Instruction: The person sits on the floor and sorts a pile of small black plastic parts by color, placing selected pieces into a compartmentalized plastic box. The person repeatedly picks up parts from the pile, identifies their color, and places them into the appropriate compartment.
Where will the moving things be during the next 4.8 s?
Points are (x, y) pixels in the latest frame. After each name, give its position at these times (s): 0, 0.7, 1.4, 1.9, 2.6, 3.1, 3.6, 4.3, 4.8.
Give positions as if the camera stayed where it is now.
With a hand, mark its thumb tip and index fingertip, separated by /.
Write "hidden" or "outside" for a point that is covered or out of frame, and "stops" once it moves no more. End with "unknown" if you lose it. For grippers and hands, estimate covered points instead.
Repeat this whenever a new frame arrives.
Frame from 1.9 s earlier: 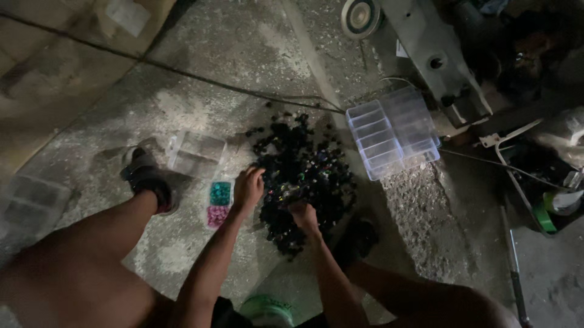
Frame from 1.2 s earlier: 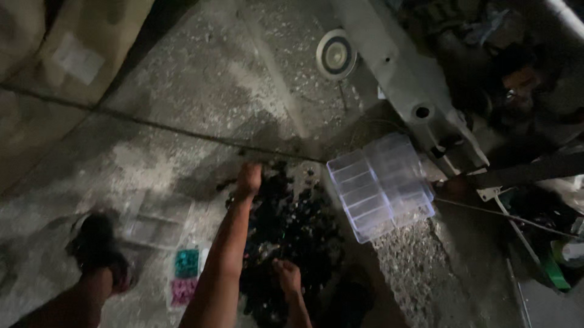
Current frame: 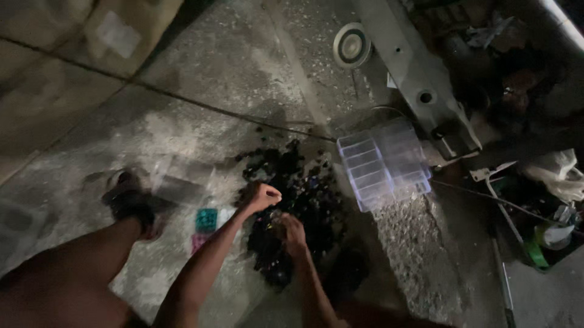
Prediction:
left hand: (285, 195)/(284, 194) (225, 223)/(222, 215) (237, 241)/(238, 233) (238, 254)/(240, 245) (248, 264)/(248, 256) (240, 263)/(239, 256) (241, 265)/(240, 259) (241, 268)/(241, 264) (249, 274)/(248, 268)
right hand: (279, 201)/(277, 212) (268, 254)/(268, 255) (299, 256)/(316, 238) (302, 232)/(299, 229) (281, 247)/(297, 226) (266, 271)/(273, 240) (278, 241)/(278, 236) (295, 248)/(314, 233) (283, 247)/(295, 234)

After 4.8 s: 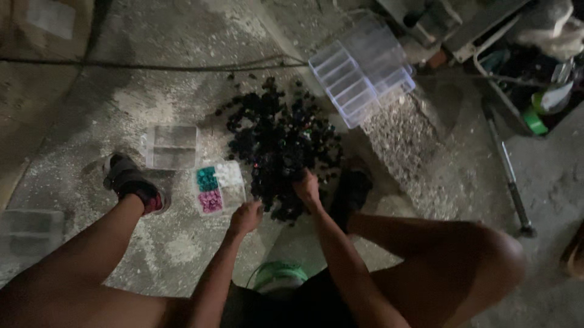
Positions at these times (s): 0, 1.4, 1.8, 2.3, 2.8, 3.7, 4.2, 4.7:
left hand: (265, 207)/(263, 203) (257, 157)/(246, 143) (263, 154)/(255, 150) (268, 157)/(268, 154) (296, 177)/(300, 159) (336, 175)/(334, 176) (320, 167)/(318, 166) (321, 161)/(320, 159)
right hand: (290, 176)/(298, 162) (343, 152)/(338, 146) (339, 130)/(325, 108) (339, 127)/(330, 103) stops

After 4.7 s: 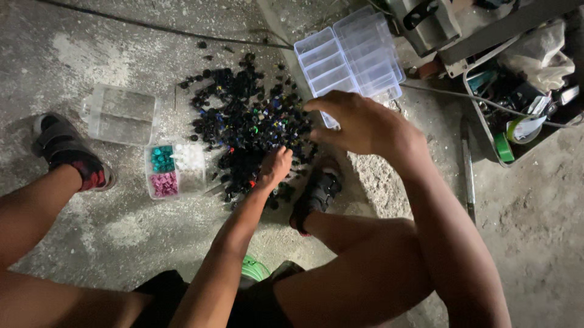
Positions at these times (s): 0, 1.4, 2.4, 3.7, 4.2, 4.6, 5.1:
left hand: (290, 156)/(289, 154) (251, 144)/(245, 144) (217, 112)/(217, 110) (213, 120)/(212, 114) (194, 177)/(195, 172) (178, 175)/(178, 172) (152, 152)/(152, 148)
right hand: (311, 134)/(305, 106) (319, 157)/(313, 136) (290, 159)/(290, 152) (249, 117)/(248, 112) (225, 118)/(227, 121) (220, 109)/(221, 110) (201, 122)/(208, 120)

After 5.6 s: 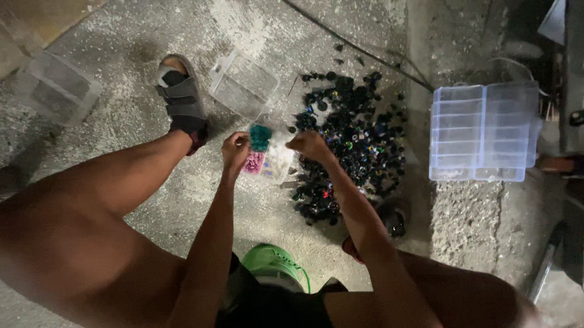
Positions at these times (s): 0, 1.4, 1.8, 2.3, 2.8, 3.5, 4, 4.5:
left hand: (250, 133)/(249, 128) (275, 143)/(276, 133) (289, 151)/(288, 145) (266, 164)/(269, 156) (270, 165)/(270, 158) (272, 148)/(271, 141) (258, 142)/(258, 137) (260, 147)/(260, 142)
right hand: (279, 143)/(282, 140) (287, 132)/(288, 129) (291, 152)/(282, 146) (320, 141)/(317, 137) (341, 139)/(341, 135) (318, 120)/(321, 122) (307, 134)/(311, 131) (308, 137)/(309, 135)

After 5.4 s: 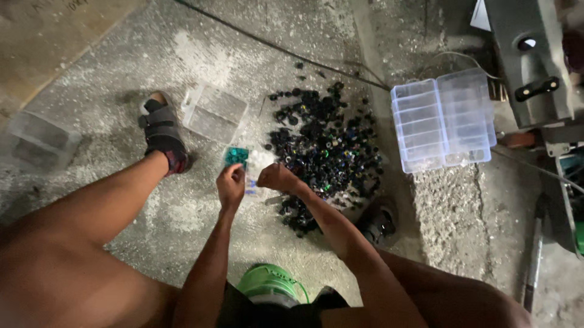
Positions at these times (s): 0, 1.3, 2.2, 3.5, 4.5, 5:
right hand: (250, 181)/(254, 179) (318, 158)/(318, 154) (250, 185)/(257, 183) (346, 147)/(347, 140) (343, 153)/(344, 149) (343, 155)/(345, 150)

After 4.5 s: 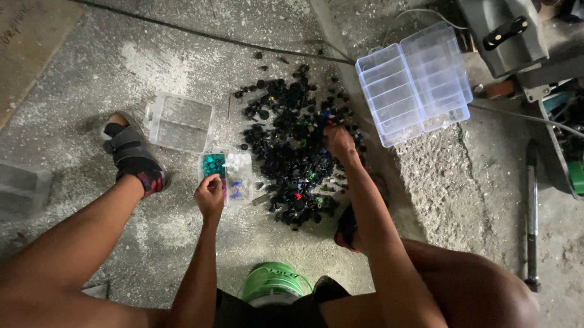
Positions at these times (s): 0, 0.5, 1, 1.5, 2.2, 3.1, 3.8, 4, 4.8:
small blue plastic clip: hidden hidden hidden hidden hidden (310, 144) (296, 159) (298, 161) hidden
left hand: (219, 175)/(218, 171) (220, 175)/(218, 171) (220, 175)/(218, 171) (219, 176)/(217, 172) (219, 175)/(218, 171) (275, 157)/(273, 147) (298, 166)/(297, 149) (300, 168)/(299, 153) (240, 179)/(239, 176)
right hand: (321, 136)/(322, 132) (322, 138)/(324, 133) (324, 133)/(323, 130) (321, 132)/(324, 128) (322, 134)/(323, 133) (310, 133)/(307, 137) (300, 154)/(291, 158) (302, 154)/(298, 155) (291, 139)/(281, 141)

